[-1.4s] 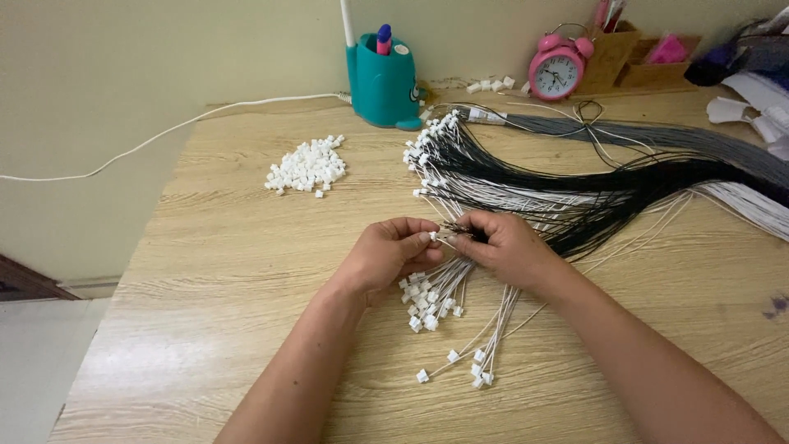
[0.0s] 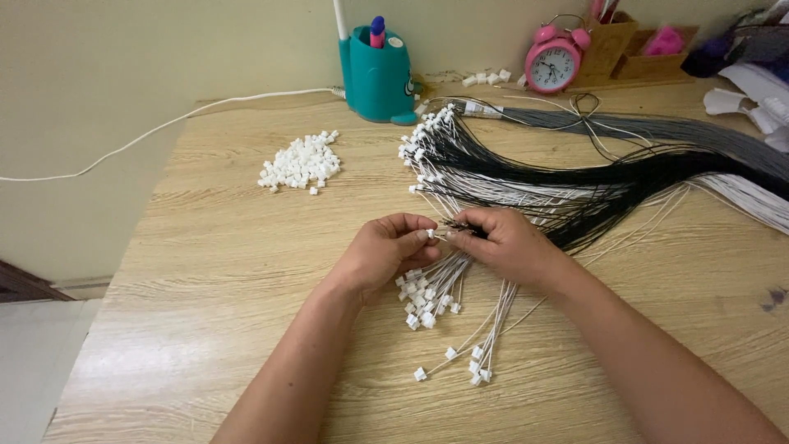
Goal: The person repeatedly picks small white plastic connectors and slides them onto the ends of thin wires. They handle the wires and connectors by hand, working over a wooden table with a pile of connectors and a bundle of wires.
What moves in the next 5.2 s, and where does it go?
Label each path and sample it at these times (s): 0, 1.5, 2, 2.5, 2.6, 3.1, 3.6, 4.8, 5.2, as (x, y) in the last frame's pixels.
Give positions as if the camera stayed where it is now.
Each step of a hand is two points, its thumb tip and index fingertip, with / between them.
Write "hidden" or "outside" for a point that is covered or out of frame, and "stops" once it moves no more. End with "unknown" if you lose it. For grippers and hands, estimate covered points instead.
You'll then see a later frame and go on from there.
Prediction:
white connector on white wire: (430, 233) (433, 235) (437, 231) (438, 222) stops
left hand: (424, 236)/(433, 227) (429, 237)/(434, 228) (434, 233)/(437, 223) (434, 223)/(440, 213) stops
right hand: (453, 237)/(444, 236) (454, 244)/(452, 240) (451, 252)/(454, 240) (456, 225)/(454, 220) (455, 225)/(454, 222) (457, 225)/(452, 219) stops

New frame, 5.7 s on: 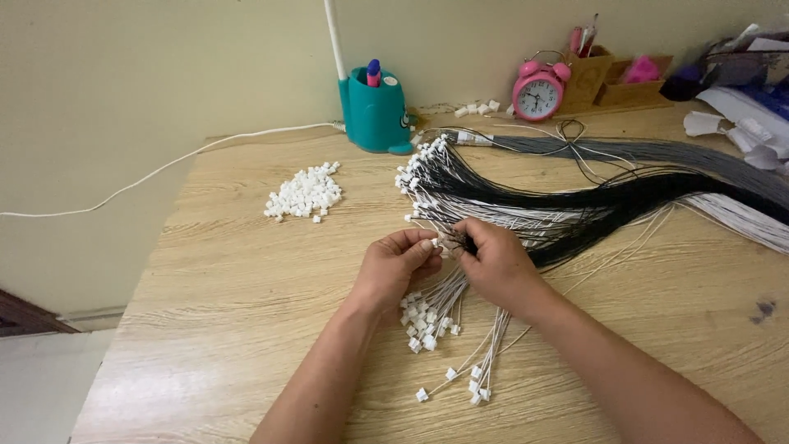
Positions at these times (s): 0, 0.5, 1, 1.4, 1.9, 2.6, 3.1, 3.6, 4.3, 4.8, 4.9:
white connector on white wire: (435, 243) (437, 244) (435, 246) (437, 246) (416, 235) (430, 242) (426, 243) (431, 245) (432, 243) (400, 254) (400, 254)
left hand: (430, 244)/(433, 235) (433, 246)/(434, 236) (432, 247)/(436, 237) (435, 247)/(438, 238) (418, 237)/(420, 227) (435, 246)/(437, 230) (431, 245)/(434, 243) (435, 249)/(434, 247) (438, 251)/(437, 250) (406, 309)/(412, 291) (419, 295)/(421, 287)
right hand: (459, 255)/(448, 238) (455, 255)/(446, 241) (457, 259)/(447, 240) (456, 263)/(447, 245) (451, 234)/(453, 234) (440, 252)/(446, 247) (444, 252)/(444, 248) stops

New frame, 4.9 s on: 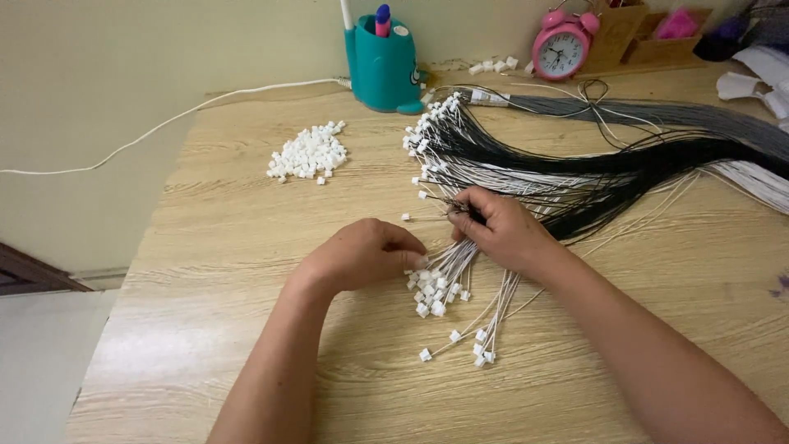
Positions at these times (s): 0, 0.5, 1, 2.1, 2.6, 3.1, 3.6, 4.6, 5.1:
white connector on white wire: (423, 260) hidden hidden (440, 209) (439, 212) (440, 213) (440, 214) (447, 212) (424, 204)
left hand: (425, 259)/(427, 252) (432, 265)/(430, 257) (429, 224)/(433, 215) (437, 212)/(437, 199) (433, 212)/(439, 206) (436, 214)/(441, 208) (437, 217)/(442, 210) (441, 217)/(445, 208) (422, 205)/(428, 197)
right hand: (455, 219)/(450, 214) (455, 221)/(449, 216) (456, 211)/(454, 206) (461, 216)/(456, 210) (460, 214)/(460, 205) (457, 220)/(458, 210) (459, 220)/(462, 212) (462, 221)/(458, 212) (456, 208)/(456, 199)

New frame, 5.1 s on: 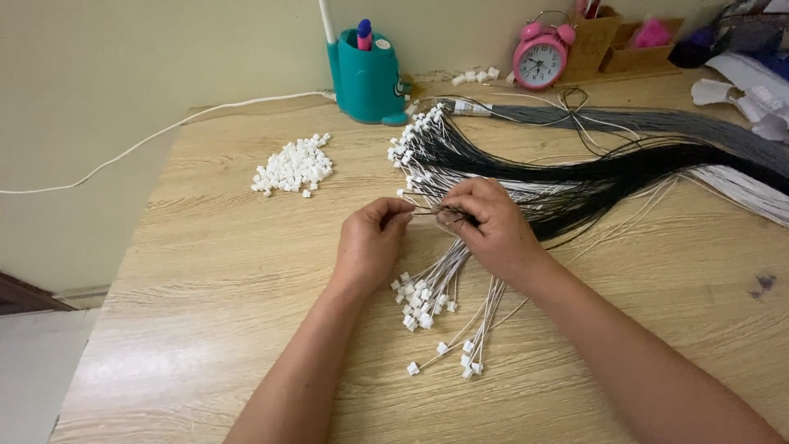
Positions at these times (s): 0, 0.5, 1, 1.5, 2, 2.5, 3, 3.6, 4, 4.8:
white connector on white wire: (409, 215) (404, 213) (426, 217) (425, 217) (422, 216) (422, 217) (391, 228) (391, 228) hidden hidden
left hand: (407, 216)/(412, 207) (404, 220)/(405, 205) (429, 221)/(431, 215) (423, 219)/(425, 215) (424, 222)/(428, 224) (423, 221)/(425, 223) (404, 265)/(407, 253) (406, 274)/(410, 268) (409, 234)/(416, 228) (412, 232)/(421, 226)
right hand: (440, 218)/(440, 209) (433, 228)/(435, 227) (431, 229)/(436, 227) (439, 222)/(441, 220) (441, 232)/(440, 215) (442, 222)/(438, 224) (438, 224)/(439, 224) (436, 228)/(438, 225) (438, 224)/(437, 228) (441, 234)/(442, 236)

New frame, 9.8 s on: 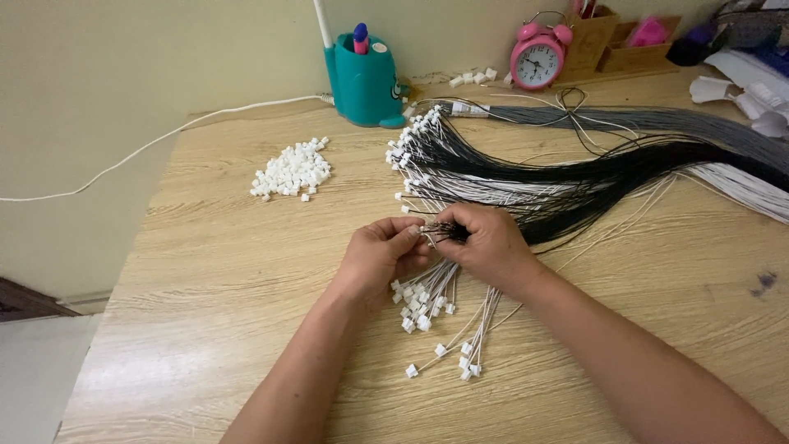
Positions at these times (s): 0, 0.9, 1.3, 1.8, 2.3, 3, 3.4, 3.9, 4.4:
white connector on white wire: (420, 229) (425, 231) (418, 222) (407, 218) (410, 221) (428, 229) stops
left hand: (418, 230)/(422, 227) (423, 233)/(426, 228) (416, 227)/(421, 220) (404, 219)/(408, 212) (410, 226)/(411, 214) (426, 228)/(428, 219) (424, 228)/(424, 220) (424, 224)/(427, 223) (425, 228)/(428, 233)
right hand: (433, 243)/(432, 225) (435, 243)/(434, 229) (435, 234)/(431, 228) (439, 226)/(441, 226) (431, 234)/(431, 233) (436, 229)/(437, 224) (437, 227)/(439, 227) (435, 223)/(438, 232) (440, 235)/(438, 224)

